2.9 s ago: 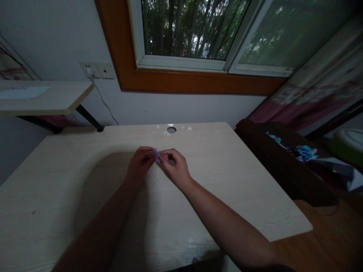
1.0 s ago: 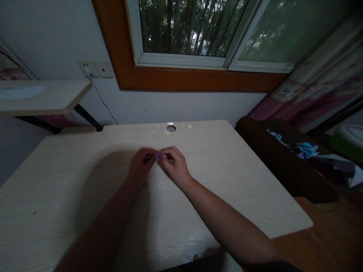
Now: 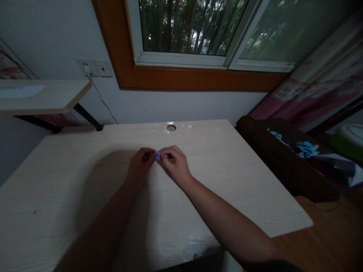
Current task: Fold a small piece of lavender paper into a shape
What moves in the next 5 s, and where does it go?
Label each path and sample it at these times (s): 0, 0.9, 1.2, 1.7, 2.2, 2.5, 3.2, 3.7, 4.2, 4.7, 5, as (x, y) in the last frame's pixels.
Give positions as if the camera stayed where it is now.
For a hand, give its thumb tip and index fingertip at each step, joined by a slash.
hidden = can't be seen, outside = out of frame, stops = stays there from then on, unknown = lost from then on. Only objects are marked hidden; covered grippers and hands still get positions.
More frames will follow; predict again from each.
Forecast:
right hand: (162, 156)/(161, 156) (162, 153)/(162, 153) (162, 153)/(163, 151) (164, 152)/(164, 151) (166, 150)/(167, 143) (160, 157)/(158, 152) (164, 154)/(163, 155) (164, 153)/(164, 153) (164, 151)/(163, 153) (161, 156)/(160, 152) (162, 157)/(159, 155)

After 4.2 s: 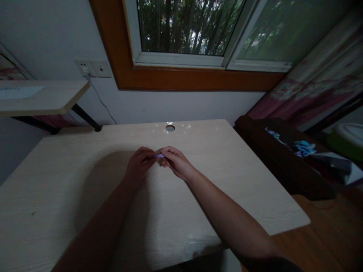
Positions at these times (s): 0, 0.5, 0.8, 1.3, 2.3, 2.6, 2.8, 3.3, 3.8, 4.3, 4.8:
right hand: (163, 151)/(162, 154) (160, 156)/(158, 153) (160, 157)/(158, 155) (160, 157)/(158, 156) (160, 159)/(156, 157) (159, 159)/(156, 158) (160, 160)/(156, 158) (161, 159)/(157, 157) (162, 156)/(160, 151) (162, 154)/(164, 143) (161, 155)/(164, 143)

